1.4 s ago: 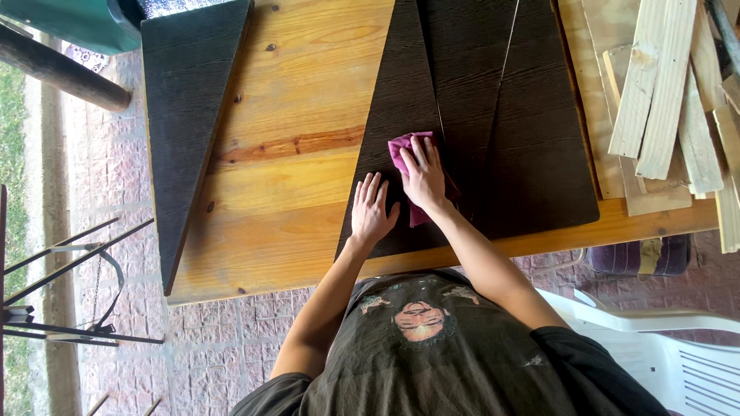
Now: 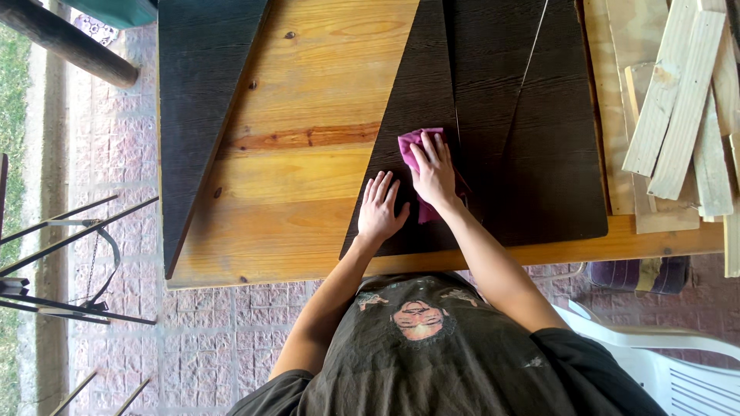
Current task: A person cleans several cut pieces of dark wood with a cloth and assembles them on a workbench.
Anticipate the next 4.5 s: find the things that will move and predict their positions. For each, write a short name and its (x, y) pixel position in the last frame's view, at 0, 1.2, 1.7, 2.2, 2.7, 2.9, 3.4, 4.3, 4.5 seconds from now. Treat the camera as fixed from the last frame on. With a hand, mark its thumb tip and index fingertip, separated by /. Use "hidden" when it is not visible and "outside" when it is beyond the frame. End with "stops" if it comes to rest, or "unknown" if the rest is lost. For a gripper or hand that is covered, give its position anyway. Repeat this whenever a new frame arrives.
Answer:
magenta cleaning cloth: (427, 165) (404, 162) (421, 160) (404, 166) (426, 155) (414, 156) (433, 156) (436, 150) (433, 136)
left hand: (409, 203)/(400, 180) (408, 205)/(399, 182) (409, 203)/(399, 181) (407, 204)/(398, 183) (409, 203)/(399, 182) (409, 203)/(399, 182) (409, 204)/(400, 182) (408, 180)/(397, 161) (409, 173)/(396, 156)
right hand: (411, 165)/(410, 144) (386, 163)/(382, 144) (403, 162)/(400, 141) (389, 170)/(380, 153) (412, 154)/(409, 134) (397, 154)/(394, 136) (419, 153)/(419, 133) (421, 147)/(420, 127) (417, 133)/(417, 112)

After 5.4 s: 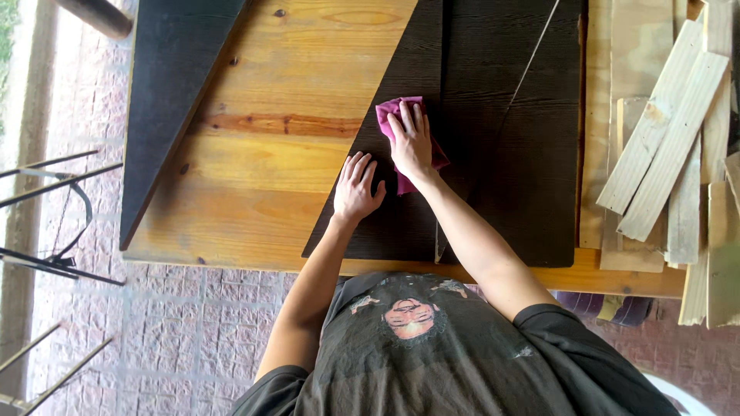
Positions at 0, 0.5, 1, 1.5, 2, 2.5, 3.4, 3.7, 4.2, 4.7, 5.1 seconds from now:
magenta cleaning cloth: (407, 136) (417, 146) (396, 149) (405, 129) (401, 151) (393, 130) (415, 130) (424, 134) (412, 116) (428, 110) (411, 111)
left hand: (383, 179)/(376, 162) (384, 181)/(377, 164) (383, 184)/(377, 163) (383, 183)/(378, 164) (383, 183)/(377, 164) (383, 184)/(378, 164) (391, 141)/(392, 123) (404, 139)/(396, 121) (398, 137)/(393, 115) (399, 140)/(395, 122) (393, 141)/(393, 123)
right hand: (389, 134)/(387, 115) (399, 140)/(401, 121) (379, 148)/(376, 129) (387, 125)/(388, 103) (385, 150)/(380, 132) (375, 128)/(372, 109) (397, 127)/(398, 108) (408, 131)/(410, 110) (398, 110)/(396, 90) (410, 105)/(413, 83) (392, 110)/(391, 91)

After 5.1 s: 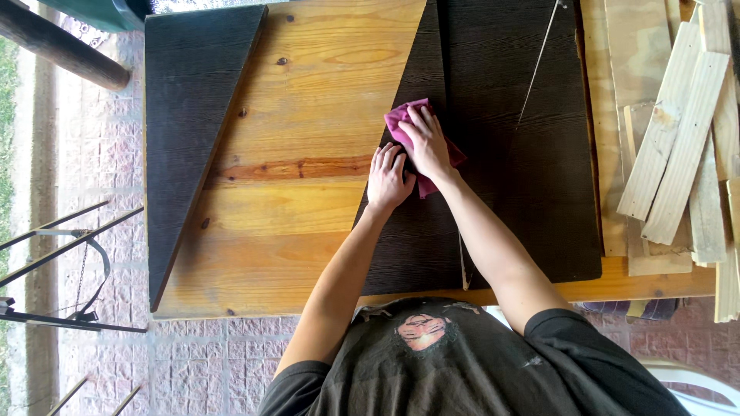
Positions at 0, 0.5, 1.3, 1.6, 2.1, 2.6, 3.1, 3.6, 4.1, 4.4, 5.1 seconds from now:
magenta cleaning cloth: (421, 140) (435, 129) (444, 138) (443, 119) (446, 108) (442, 111) (440, 87) (448, 93) (438, 86) (447, 77) (448, 83)
left hand: (407, 172)/(406, 155) (406, 172)/(406, 156) (413, 157)/(412, 130) (432, 144)/(419, 116) (431, 140)/(421, 117) (431, 140)/(421, 116) (432, 136)/(421, 113) (432, 136)/(423, 113) (430, 136)/(422, 112) (431, 134)/(422, 111) (433, 129)/(425, 103)
right hand: (401, 140)/(399, 123) (417, 125)/(417, 107) (431, 142)/(425, 116) (430, 121)/(425, 96) (431, 107)/(426, 86) (427, 113)/(421, 93) (424, 86)/(422, 69) (435, 93)/(431, 75) (424, 90)/(420, 69) (436, 77)/(434, 57) (435, 87)/(431, 66)

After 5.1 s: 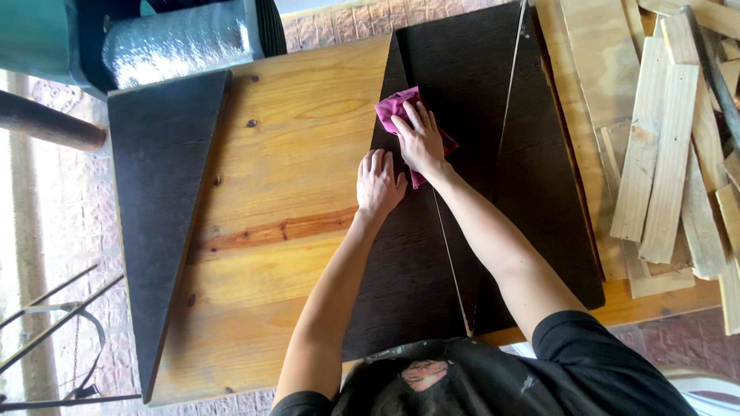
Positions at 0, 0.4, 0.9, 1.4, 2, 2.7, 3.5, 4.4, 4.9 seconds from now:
magenta cleaning cloth: (410, 128) (406, 104) (414, 94) (402, 94) (400, 77) (398, 68) (393, 57) (393, 63) (402, 110)
left hand: (402, 174)/(390, 150) (411, 150)/(395, 125) (410, 144)/(394, 125) (408, 145)/(392, 120) (407, 145)/(391, 121) (404, 147)/(388, 122) (402, 134)/(389, 108) (399, 117)/(381, 94) (394, 129)/(392, 126)
right hand: (398, 133)/(391, 114) (394, 108)/(387, 92) (406, 101)/(395, 84) (392, 98)/(383, 88) (388, 80)/(380, 68) (384, 69)/(378, 56) (383, 59)/(375, 45) (381, 66)/(376, 56) (391, 118)/(382, 100)

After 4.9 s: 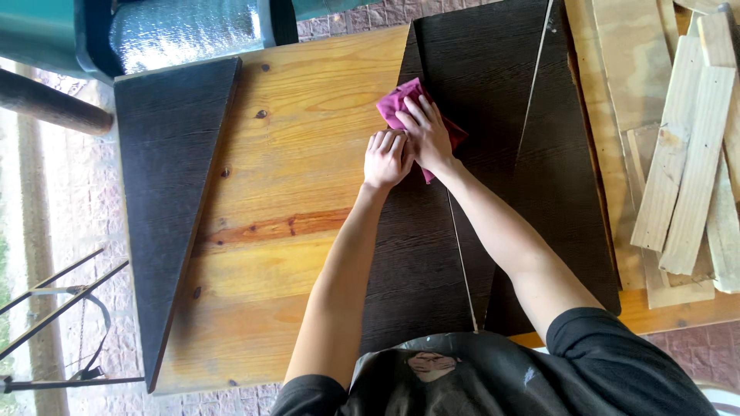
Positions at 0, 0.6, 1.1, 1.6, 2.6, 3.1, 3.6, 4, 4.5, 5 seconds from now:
magenta cleaning cloth: (416, 121) (420, 165) (414, 245) (437, 276) (587, 278) (676, 284) (701, 277) (702, 267) (689, 263) (703, 274)
left hand: (408, 142)/(406, 140) (414, 214)/(408, 198) (400, 281)/(392, 265) (393, 303)/(383, 282) (554, 293)/(554, 270) (637, 282)/(645, 259) (656, 267)/(671, 245) (668, 264)/(680, 235) (657, 275)/(662, 244) (623, 280)/(624, 247)
right hand: (405, 129)/(396, 111) (413, 171)/(398, 163) (417, 252)/(401, 240) (441, 285)/(429, 270) (614, 287)/(612, 269) (722, 299)/(725, 280) outside (733, 274)/outside (694, 258)/(716, 247) (675, 252)/(694, 240)

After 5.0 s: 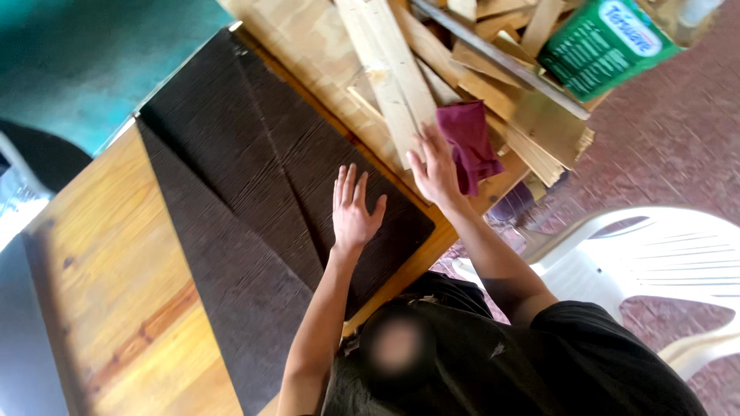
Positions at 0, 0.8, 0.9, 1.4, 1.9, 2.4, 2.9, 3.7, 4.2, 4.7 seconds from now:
left hand: (386, 195)/(367, 173) (251, 322)/(226, 315) (244, 331)/(220, 325) (229, 352)/(206, 345) (218, 333)/(197, 327) (219, 339)/(199, 338) (195, 366)/(174, 363) outside outside outside
right hand: (407, 151)/(411, 134) (278, 285)/(276, 273) (269, 294)/(268, 282) (248, 315)/(246, 301) (230, 313)/(224, 299) (231, 323)/(224, 307) (208, 350)/(202, 331) (174, 399)/(170, 376) (170, 407)/(163, 385) outside/(117, 414)

